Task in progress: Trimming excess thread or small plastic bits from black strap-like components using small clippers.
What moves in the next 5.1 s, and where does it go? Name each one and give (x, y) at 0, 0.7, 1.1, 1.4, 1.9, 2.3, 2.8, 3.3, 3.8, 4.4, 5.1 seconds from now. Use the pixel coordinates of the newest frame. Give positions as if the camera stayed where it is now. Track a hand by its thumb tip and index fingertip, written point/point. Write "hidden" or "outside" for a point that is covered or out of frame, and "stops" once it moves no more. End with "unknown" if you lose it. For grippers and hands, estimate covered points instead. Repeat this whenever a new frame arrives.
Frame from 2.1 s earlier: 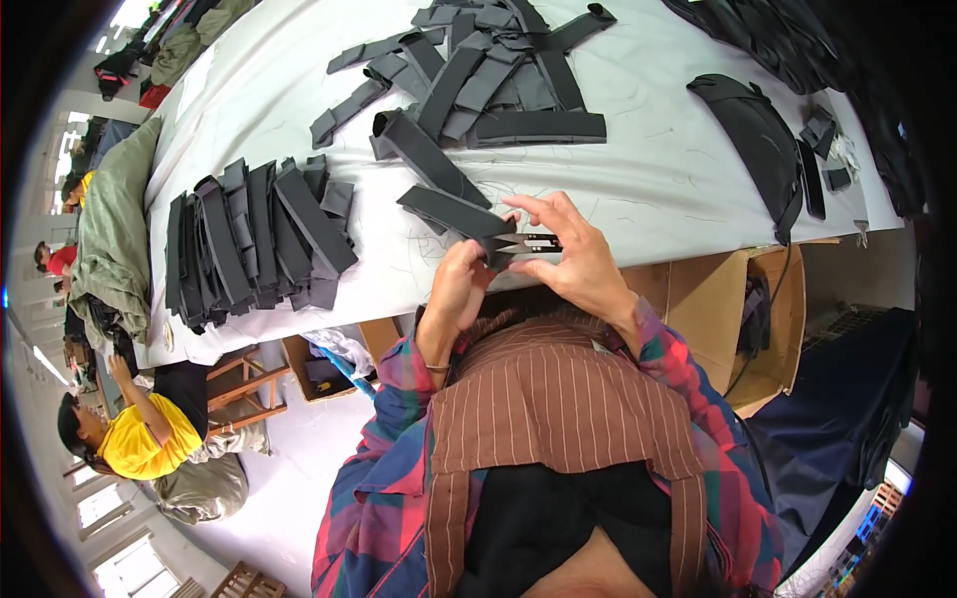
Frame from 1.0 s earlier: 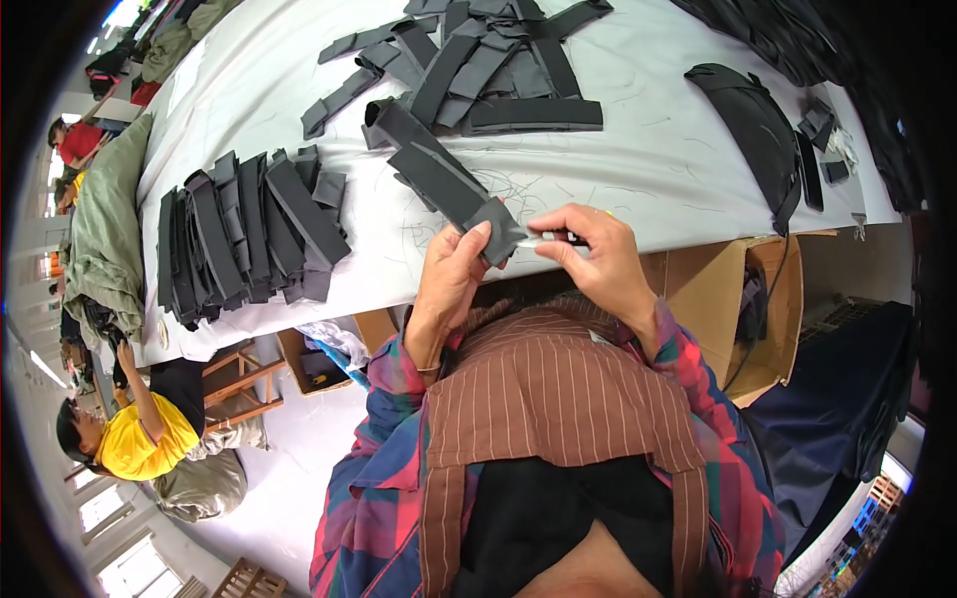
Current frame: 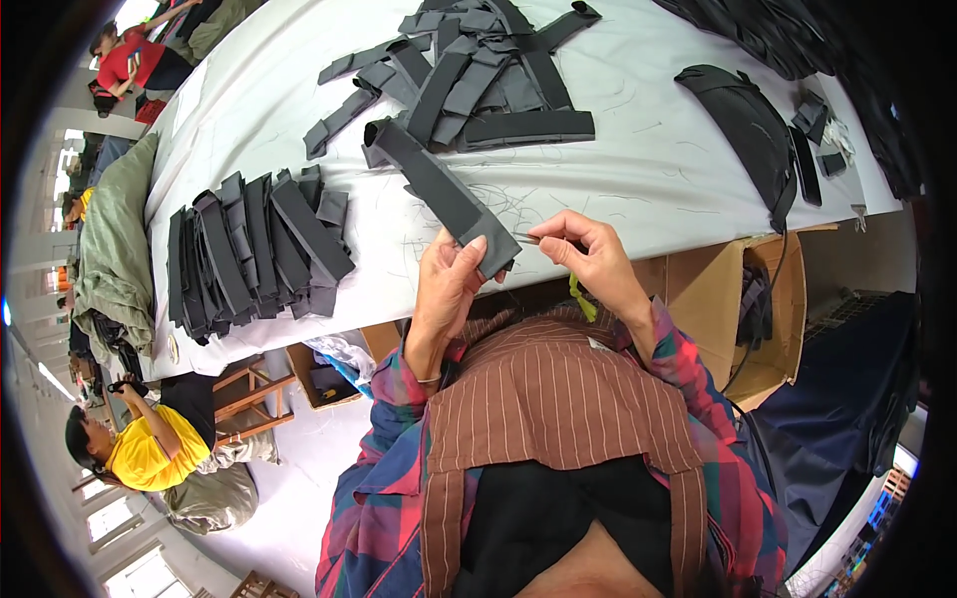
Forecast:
black thread clippers with green ribbon: (550, 242) (549, 241) (596, 227) (544, 206) (531, 207) (526, 208) (522, 208) (523, 204) (501, 214) (512, 221) (537, 161)
black fabric strap: (464, 215) (465, 222) (520, 252) (491, 278) (485, 276) (485, 276) (485, 275) (485, 277) (491, 277) stops
left hand: (482, 239)/(488, 220) (479, 242)/(487, 221) (477, 256)/(490, 266) (476, 223)/(506, 218) (466, 219)/(497, 218) unknown
right hand: (540, 242)/(531, 242) (544, 257)/(541, 238) (551, 232)/(550, 225) (520, 217)/(515, 203) (533, 216)/(525, 194) (533, 214)/(524, 196) (531, 216)/(522, 199) (536, 208)/(528, 196) (518, 211)/(507, 203) (505, 235)/(498, 209) (511, 177)/(514, 177)

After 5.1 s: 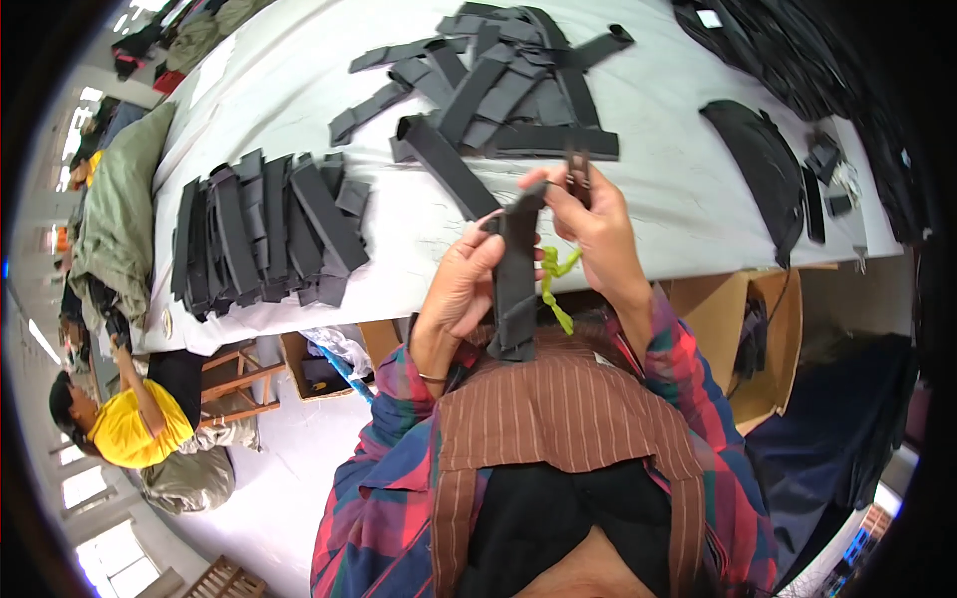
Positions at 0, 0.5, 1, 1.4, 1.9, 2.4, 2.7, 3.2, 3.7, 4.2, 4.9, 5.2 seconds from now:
black thread clippers with green ribbon: (577, 176) (560, 180) (537, 217) (599, 195) (563, 186) (517, 240) (518, 250) (490, 282) (492, 312) (552, 277) (582, 296) (597, 305)
black fabric strap: (516, 275) (511, 273) (502, 282) (538, 284) (536, 281) (489, 284) (488, 291) (483, 319) (472, 352) (517, 358) (536, 331) (520, 276)
left hand: (499, 235)/(517, 212) (488, 212)/(528, 215) (476, 206)/(513, 207) (524, 246)/(553, 244) (540, 207)/(561, 215) (457, 209)/(495, 219) (451, 212)/(490, 221) (441, 235)/(479, 226) (426, 283)/(454, 271) (499, 313)/(525, 296) (551, 355)/(583, 328) (523, 296)/(490, 248)
right hand: (550, 188)/(552, 188) (534, 183)/(536, 182) (521, 241)/(530, 189) (564, 206)/(569, 204) (535, 192)/(539, 194) (507, 249)/(509, 229) (500, 258)/(505, 242) (488, 288)/(490, 272) (489, 326)/(457, 315) (540, 295)/(534, 256) (564, 326)/(544, 303) (559, 313)/(551, 295)

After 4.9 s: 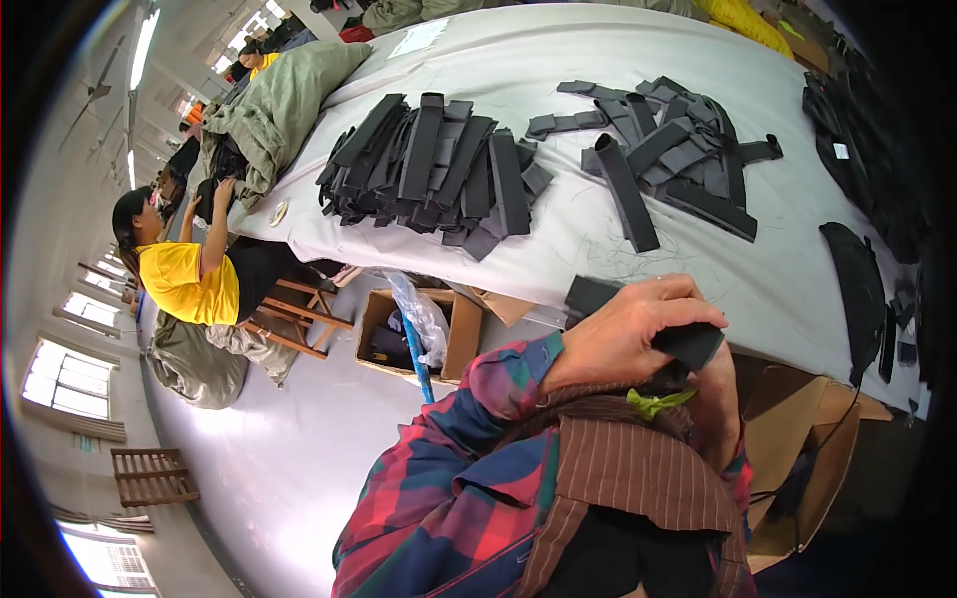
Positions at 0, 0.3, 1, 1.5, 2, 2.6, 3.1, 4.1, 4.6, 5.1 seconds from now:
black thread clippers with green ribbon: (708, 318) (717, 331) (683, 325) (688, 323) (682, 324) (689, 322) (689, 332) (670, 325) (674, 323) (685, 320)
black fabric strap: (665, 332) (664, 283) (631, 266) (641, 271) (632, 271) (641, 268) (655, 264) (635, 269) (628, 270) (625, 263)
left hand: (677, 350)/(720, 319) (657, 305)/(652, 244) (391, 191)/(383, 184) (374, 163)/(359, 168) (365, 185)/(359, 190) (556, 313)/(566, 306) (646, 272)/(646, 252) (637, 259)/(631, 247) (600, 239)/(609, 243) (621, 262)/(627, 255)
right hand: (685, 342)/(670, 321) (684, 328)/(680, 314) (659, 322)/(653, 308) (662, 321)/(660, 307) (656, 321)/(653, 308) (663, 317)/(659, 302) (675, 325)/(672, 308) (659, 326)/(662, 296) (668, 328)/(671, 295) (677, 324)/(675, 305)

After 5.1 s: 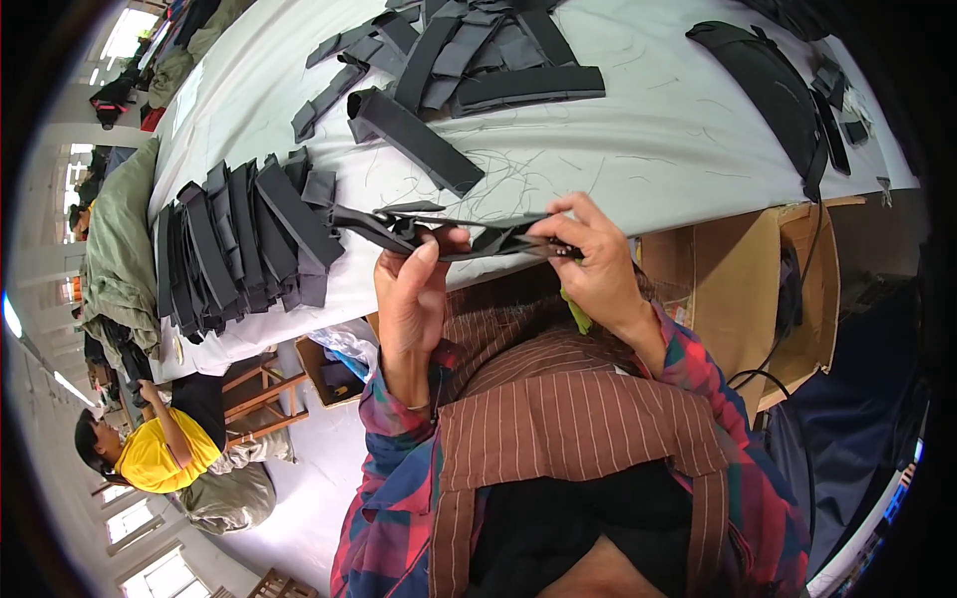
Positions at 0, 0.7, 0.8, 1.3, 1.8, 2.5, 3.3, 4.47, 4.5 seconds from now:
black thread clippers with green ribbon: (556, 247) (520, 229) (519, 229) (510, 236) (498, 242) (536, 217) (493, 201) (474, 219) (473, 219)
black fabric strap: (441, 236) (427, 225) (429, 225) (433, 227) (440, 230) (434, 228) (452, 240) (477, 250) (476, 250)
left hand: (428, 247)/(434, 229) (461, 257)/(436, 223) (463, 258)/(438, 225) (472, 262)/(449, 228) (480, 268)/(454, 239) (444, 228)/(425, 203) (460, 236)/(431, 220) (484, 253)/(447, 218) (485, 254)/(447, 218)
right hand: (551, 254)/(533, 240) (527, 237)/(527, 223) (526, 238)/(527, 228) (520, 241)/(524, 233) (514, 244)/(502, 236) (539, 222)/(522, 204) (495, 203)/(486, 186) (486, 223)/(476, 208) (488, 224)/(478, 209)

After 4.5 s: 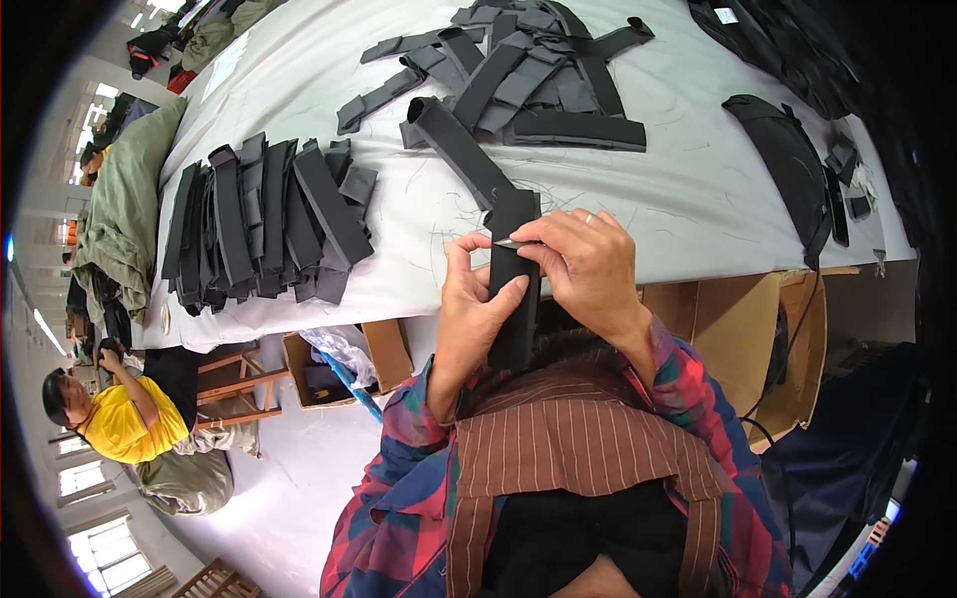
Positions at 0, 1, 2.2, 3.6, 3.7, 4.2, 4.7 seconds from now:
black thread clippers with green ribbon: (519, 244) (551, 227) hidden (522, 296) (521, 297) (532, 277) (540, 276)
black fabric strap: (513, 274) (522, 295) (493, 262) (501, 266) (502, 267) (499, 267) (511, 280)
left hand: (523, 279)/(489, 238) (535, 291)/(517, 236) (499, 290)/(523, 248) (496, 252)/(485, 221) (498, 253)/(487, 221) (513, 286)/(497, 220) (516, 295)/(512, 237)
right hand: (531, 251)/(526, 235) (556, 232)/(559, 221) (594, 252)/(551, 242) (535, 304)/(530, 286) (535, 306)/(530, 289) (536, 285)/(536, 267) (539, 278)/(539, 268)

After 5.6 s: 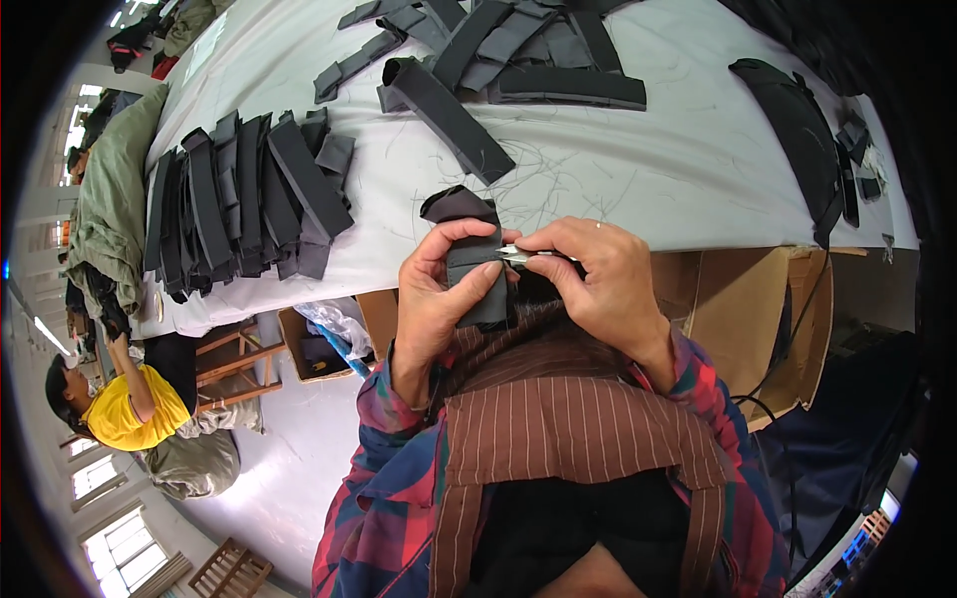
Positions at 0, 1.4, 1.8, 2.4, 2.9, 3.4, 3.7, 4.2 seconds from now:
black thread clippers with green ribbon: (529, 256) (559, 277) (571, 216) (562, 236) (580, 223) (553, 223) (548, 223) (610, 214)
black fabric strap: (474, 259) (523, 258) (524, 264) (530, 273) (517, 266) (505, 252) (505, 257) (504, 266)
left hand: (497, 266)/(489, 228) (492, 231)/(516, 241) (501, 230)/(514, 251) (511, 242)/(518, 262) (499, 238)/(507, 257) (480, 225)/(500, 240) unknown
right hand: (534, 259)/(531, 248) (555, 274)/(532, 254) (580, 233)/(567, 197) (584, 235)/(560, 223) (587, 233)/(579, 211) (568, 239)/(568, 217) (566, 240)/(566, 219) (611, 234)/(599, 207)

